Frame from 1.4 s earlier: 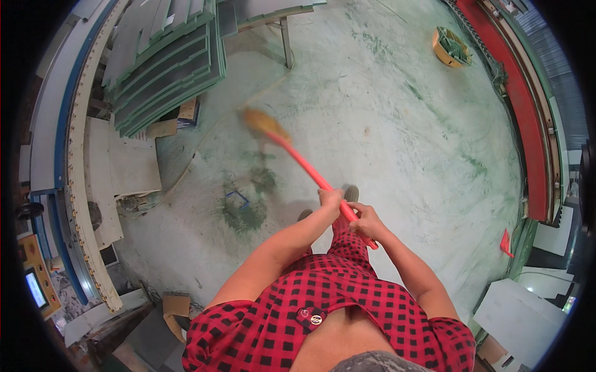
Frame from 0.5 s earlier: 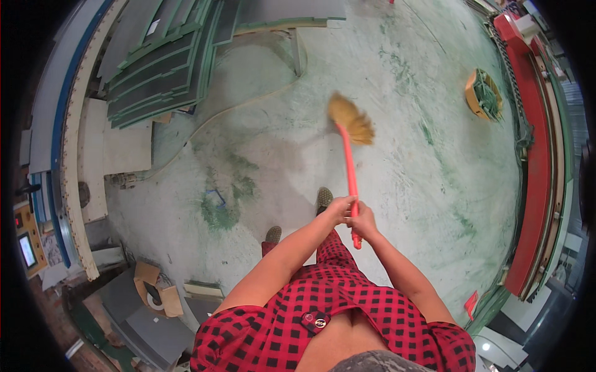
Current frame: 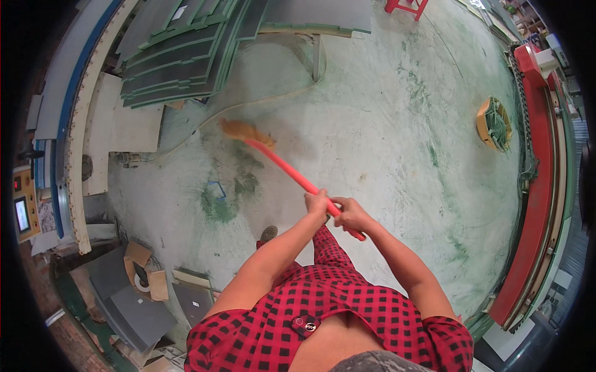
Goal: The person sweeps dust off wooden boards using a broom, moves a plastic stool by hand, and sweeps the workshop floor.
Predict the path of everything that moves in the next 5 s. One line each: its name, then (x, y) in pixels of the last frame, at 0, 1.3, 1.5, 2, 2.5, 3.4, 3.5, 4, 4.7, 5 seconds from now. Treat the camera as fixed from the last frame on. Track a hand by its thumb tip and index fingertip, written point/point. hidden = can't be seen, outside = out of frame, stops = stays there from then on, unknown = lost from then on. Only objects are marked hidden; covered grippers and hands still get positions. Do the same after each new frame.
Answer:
straw broom with red handle: (284, 167) (255, 182) (256, 161) (284, 61) (268, 74) (278, 48) (270, 56) (231, 102) (273, 138) (334, 145)
left hand: (325, 187)/(322, 191) (296, 182)/(296, 188) (307, 171)/(308, 175) (264, 177)/(269, 181) (269, 190)/(275, 195) (259, 198)/(267, 203) (262, 203)/(270, 208) (266, 199)/(275, 203) (257, 216)/(261, 219) (244, 244)/(249, 247)
right hand: (338, 222)/(332, 204) (314, 214)/(304, 195) (330, 199)/(318, 178) (298, 85)/(299, 77) (283, 95)/(285, 91) (285, 61)/(286, 60) (276, 66)/(278, 66) (262, 113)/(257, 105) (349, 196)/(343, 177) (363, 204)/(364, 190)

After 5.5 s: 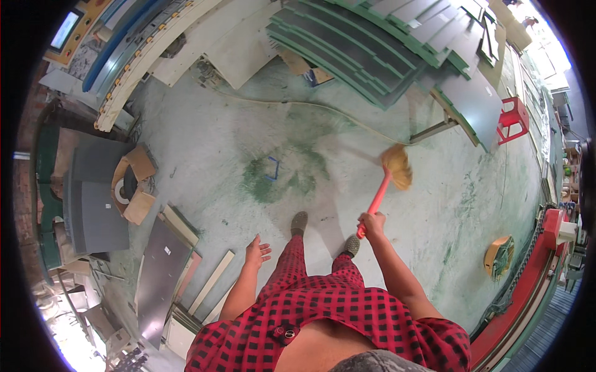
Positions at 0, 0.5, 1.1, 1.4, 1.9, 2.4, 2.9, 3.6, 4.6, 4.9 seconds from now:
straw broom with red handle: (383, 188) (322, 140) (342, 169) (359, 179) (283, 127) (288, 158) (291, 131) (287, 177) (285, 214) (312, 210)
left hand: (258, 236)/(259, 240) (232, 241)/(235, 247) (235, 230)/(238, 237) (233, 233)/(237, 237) (228, 245)/(233, 250) (230, 240)/(234, 244) (231, 236)/(235, 239) (239, 223)/(243, 227) (321, 232)/(320, 234) (348, 242)/(341, 239)
right hand: (362, 216)/(365, 216) (308, 178)/(313, 176) (357, 241)/(365, 222) (345, 204)/(349, 202) (280, 157)/(284, 154) (336, 204)/(335, 185) (298, 164)/(302, 161) (345, 232)/(342, 212) (330, 273)/(328, 254) (347, 295)/(350, 269)

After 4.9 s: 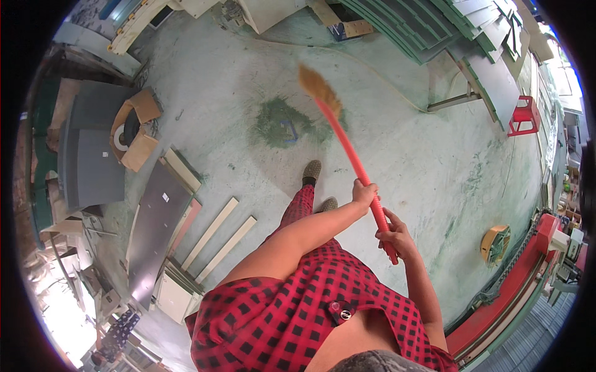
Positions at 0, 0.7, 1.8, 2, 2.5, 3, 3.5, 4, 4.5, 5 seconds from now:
straw broom with red handle: (345, 144) (316, 165) (303, 190) (271, 170) (255, 163) (218, 173) (242, 155) (205, 163) (206, 158) (248, 144)
left hand: (376, 186)/(368, 182) (343, 192)/(339, 193) (327, 205)/(325, 207) (295, 183)/(292, 183) (290, 182)/(288, 183) (261, 180)/(262, 182) (285, 162)/(284, 165) (246, 172)/(246, 175) (245, 166)/(243, 168) (285, 182)/(279, 176)
right hand: (380, 237)/(382, 211) (339, 225)/(338, 202) (310, 242)/(313, 225) (275, 218)/(277, 202) (269, 231)/(274, 208) (266, 216)/(264, 196) (271, 189)/(272, 178) (245, 211)/(246, 190) (231, 182)/(232, 177) (268, 204)/(271, 192)

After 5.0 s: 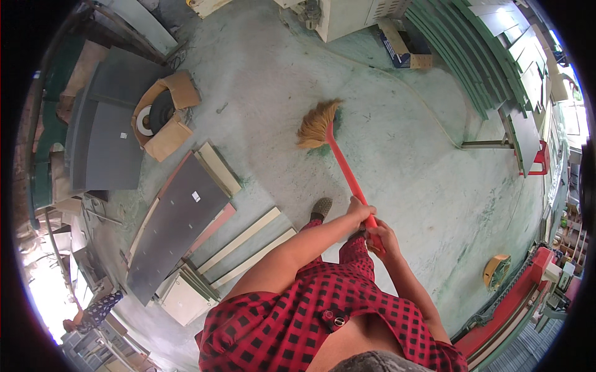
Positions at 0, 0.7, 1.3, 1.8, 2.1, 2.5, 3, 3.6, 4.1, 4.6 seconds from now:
straw broom with red handle: (343, 165) (374, 107) (377, 164) (418, 231) (404, 243) (418, 258) (429, 314) (411, 325) stops
left hand: (373, 208)/(363, 201) (312, 193)/(312, 192) (273, 209)/(272, 210) (279, 167)/(276, 169) (285, 180)/(280, 183) (322, 197)/(315, 197) (334, 235)/(324, 229) (437, 298)/(435, 288) outside outside
right hand: (372, 230)/(368, 218) (388, 156)/(389, 147) (400, 239)/(403, 222) (390, 271)/(395, 264) (375, 278)/(378, 276) (401, 307)/(403, 295) (396, 346)/(403, 338) (388, 345)/(388, 340) stops

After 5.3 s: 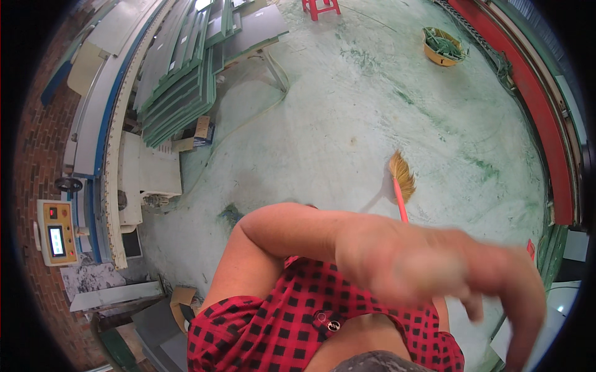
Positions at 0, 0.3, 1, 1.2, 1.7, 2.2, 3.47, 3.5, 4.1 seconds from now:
straw broom with red handle: (401, 203) (401, 193) (369, 76) (353, 67) (319, 74) (385, 68) (327, 28) (323, 30) (374, 39)
left hand: (435, 271)/(512, 314) (304, 101)/(339, 108) (261, 141)/(261, 145) (264, 135)/(267, 142) (282, 126)/(283, 136) (289, 104)/(288, 112) (283, 65)/(281, 72) (283, 63)/(281, 71) (334, 39)/(333, 47)
right hand: (403, 253)/(409, 243) (404, 238)/(408, 231) (391, 122)/(391, 117) (379, 98)/(375, 94) (344, 87)/(342, 88) (406, 88)/(406, 89) (347, 39)/(344, 41) (342, 39)/(340, 41) (386, 49)/(388, 53)

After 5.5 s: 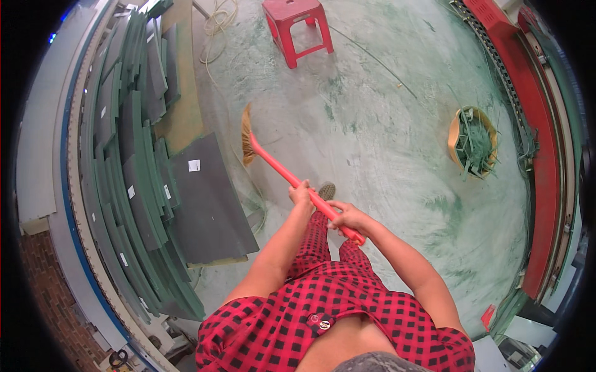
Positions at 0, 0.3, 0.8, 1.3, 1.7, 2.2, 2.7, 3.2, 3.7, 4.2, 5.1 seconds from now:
straw broom with red handle: (284, 173) (297, 164) (401, 178) (351, 140) (262, 134) (317, 111) (402, 88) (378, 70) (347, 44) (341, 38) (337, 8)
red plastic stool: (298, 26) (298, 26) (298, 26) (298, 26) (298, 26) (298, 26) (298, 26) (298, 26) (310, 33) (307, 45) (251, 117)
left hand: (310, 181)/(303, 183) (335, 183)/(325, 184) (408, 221)/(398, 209) (374, 188)/(363, 173) (298, 150)/(288, 149) (356, 141)/(342, 139) (403, 109)/(393, 113) (300, 35)/(291, 45) (285, 16)/(279, 25) (281, 24)/(278, 33) (238, 106)/(229, 122)
right hand: (332, 226)/(326, 204) (334, 201)/(330, 191) (391, 231)/(395, 223) (357, 215)/(366, 191) (298, 169)/(295, 153) (354, 151)/(351, 144) (437, 133)/(434, 129) (426, 100)/(422, 105) (383, 45)/(384, 52) (364, 33)/(371, 40) outside/(389, 0)

